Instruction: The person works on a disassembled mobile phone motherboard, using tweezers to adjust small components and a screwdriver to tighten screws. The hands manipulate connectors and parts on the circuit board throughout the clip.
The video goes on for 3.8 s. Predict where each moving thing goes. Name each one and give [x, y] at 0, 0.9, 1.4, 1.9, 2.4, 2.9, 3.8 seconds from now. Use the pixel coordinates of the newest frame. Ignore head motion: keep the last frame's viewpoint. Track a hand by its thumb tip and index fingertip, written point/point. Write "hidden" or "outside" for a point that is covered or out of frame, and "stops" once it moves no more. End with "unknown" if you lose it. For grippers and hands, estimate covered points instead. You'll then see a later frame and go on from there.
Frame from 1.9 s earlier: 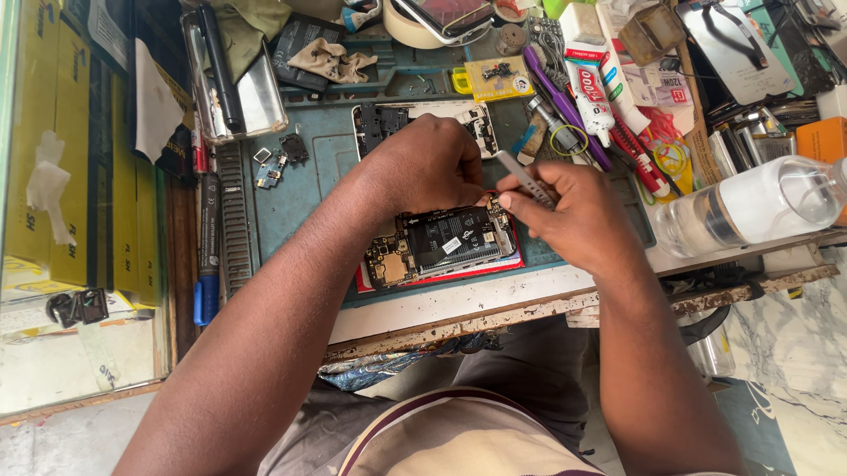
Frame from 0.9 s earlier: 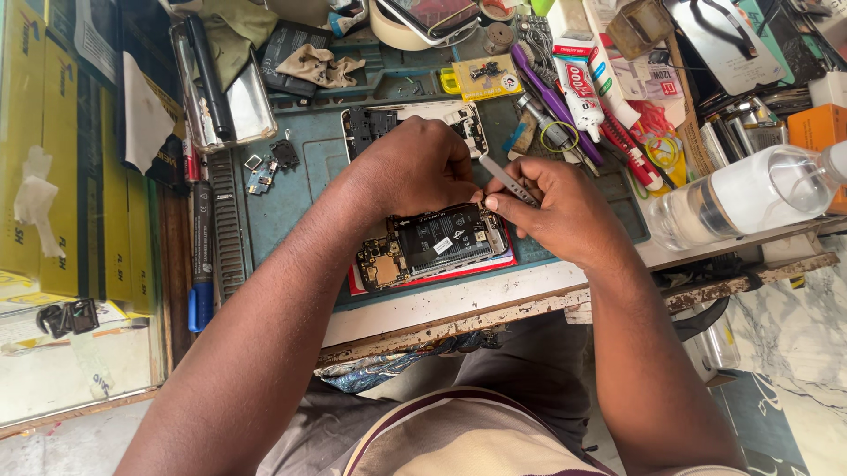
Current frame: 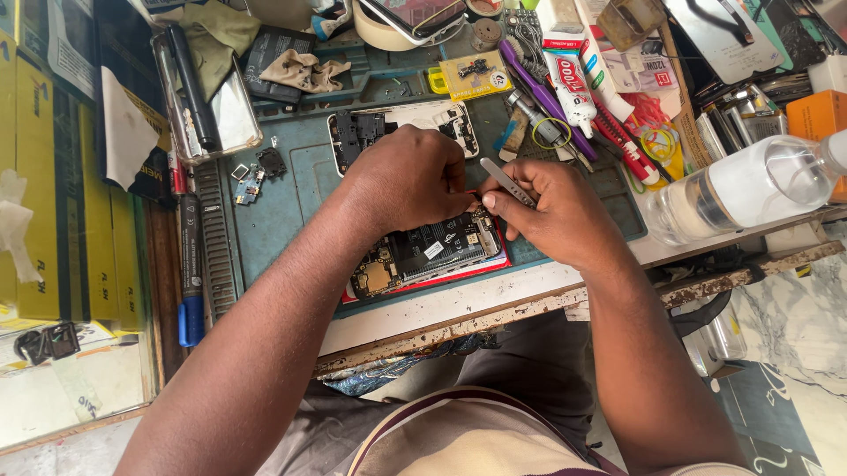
metal tweezers: [508, 184] [507, 191] [502, 191] [513, 187] [514, 194] [511, 191] [598, 174]
left hand: [467, 208]/[445, 192] [462, 204]/[461, 187] [466, 206]/[467, 178] [468, 210]/[454, 192] [465, 207]/[457, 188] [464, 210]/[460, 188] [467, 206]/[462, 194]
right hand: [486, 201]/[485, 195] [485, 202]/[487, 195] [477, 208]/[485, 197] [491, 198]/[486, 195] [489, 216]/[486, 195] [482, 212]/[486, 199] [622, 151]/[566, 168]

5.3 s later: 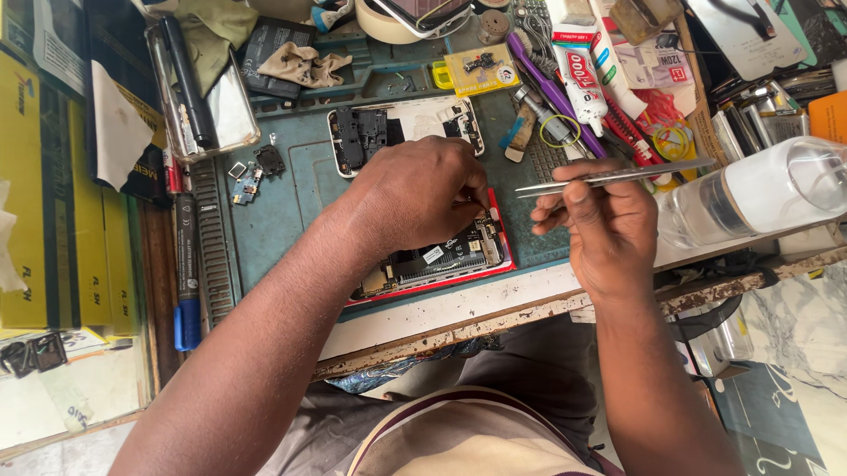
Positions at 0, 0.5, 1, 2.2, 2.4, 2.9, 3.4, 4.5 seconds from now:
metal tweezers: [609, 177] [593, 208] [567, 205] [562, 208] [560, 208] [562, 208] [566, 201] [566, 208]
right hand: [575, 188]/[563, 174] [548, 208]/[543, 196] [526, 224]/[531, 207] [521, 225]/[525, 214] [520, 224]/[523, 215] [523, 221]/[522, 215] [527, 218]/[530, 208] [525, 223]/[528, 215]

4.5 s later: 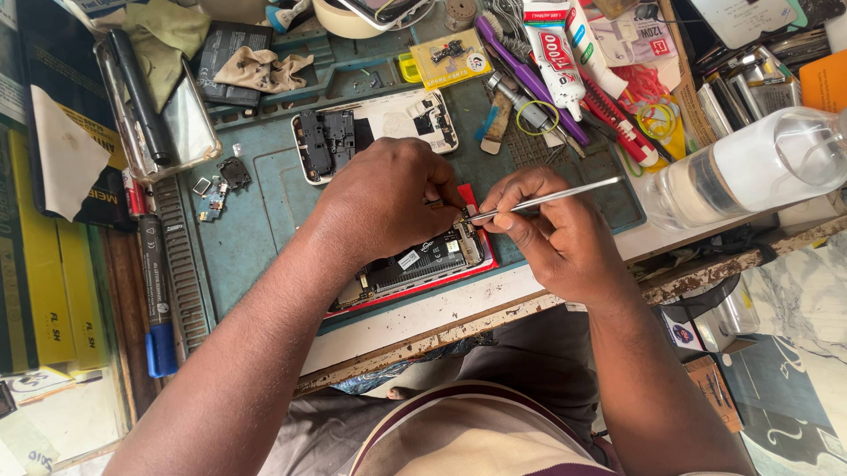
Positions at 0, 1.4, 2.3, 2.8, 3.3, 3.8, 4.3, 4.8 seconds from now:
right hand: [502, 218]/[504, 210] [505, 217]/[507, 202] [514, 206]/[510, 196] [512, 207]/[509, 195] [515, 205]/[509, 194] [511, 205]/[508, 194] [504, 206]/[507, 206] [510, 208]/[509, 194]

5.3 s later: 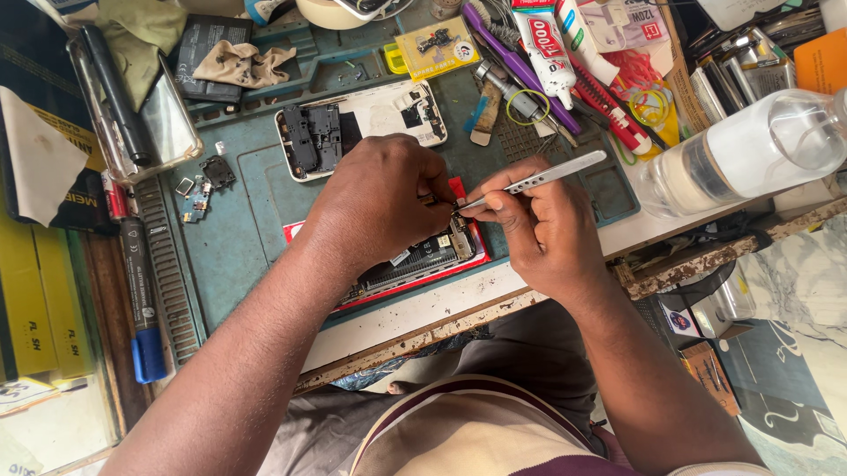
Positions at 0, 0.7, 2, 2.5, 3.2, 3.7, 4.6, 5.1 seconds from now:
right hand: [494, 194]/[497, 186] [505, 205]/[504, 193] [500, 207]/[514, 188] [496, 214]/[508, 194] [495, 214]/[507, 193] [496, 213]/[508, 194] [507, 204]/[520, 180] [515, 190]/[515, 173]

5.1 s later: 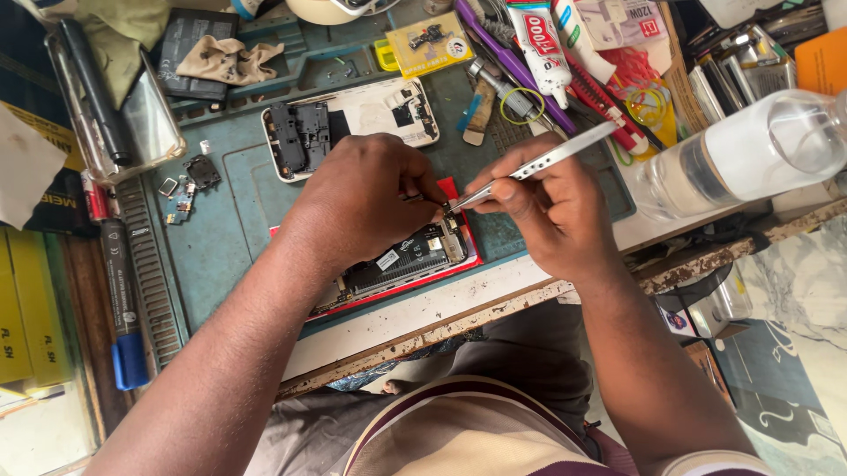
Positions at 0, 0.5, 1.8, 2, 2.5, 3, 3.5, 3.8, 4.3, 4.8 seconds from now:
metal tweezers: [532, 167] [519, 168] [519, 172] [519, 172] [518, 182] [523, 176] [516, 178] [517, 180] [519, 179] [523, 178]
left hand: [434, 215]/[428, 197] [434, 216]/[431, 197] [431, 214]/[429, 198] [431, 214]/[429, 198] [431, 216]/[428, 197] [431, 209]/[423, 198] [431, 212]/[426, 197] [431, 214]/[424, 196] [428, 208]/[426, 198] [404, 194]/[430, 199]
right hand: [503, 188]/[504, 171] [485, 191]/[489, 174] [486, 194]/[489, 180] [484, 195]/[489, 180] [481, 203]/[484, 190] [490, 196]/[494, 178] stops

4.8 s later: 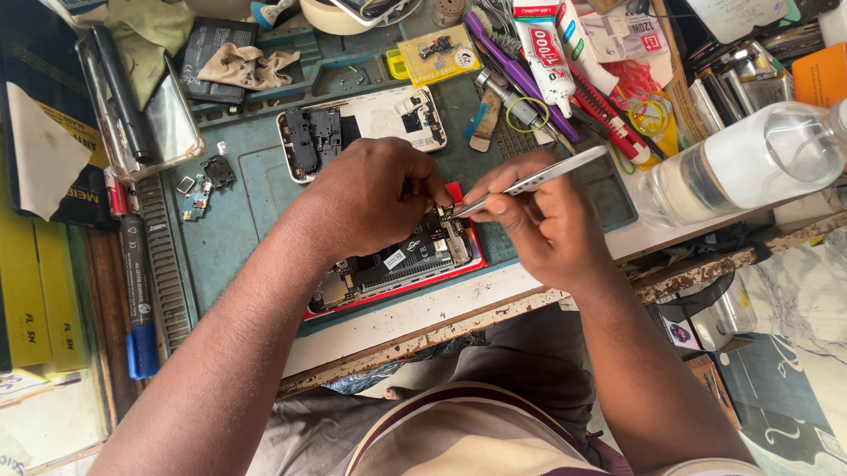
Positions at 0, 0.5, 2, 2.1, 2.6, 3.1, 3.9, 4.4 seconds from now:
metal tweezers: [532, 181] [558, 168] hidden hidden hidden hidden hidden hidden
left hand: [414, 195]/[439, 200] [424, 203]/[446, 194] [335, 218]/[346, 211] [340, 219]/[345, 208] [365, 214]/[357, 206] [389, 209]/[375, 195] [410, 198]/[417, 191] [404, 199]/[418, 195]
right hand: [495, 202]/[500, 185] [524, 181]/[512, 170] [455, 281]/[435, 168] [456, 280]/[436, 167] [451, 278]/[432, 170] [452, 279]/[432, 175] [452, 276]/[436, 187] [455, 275]/[444, 188]

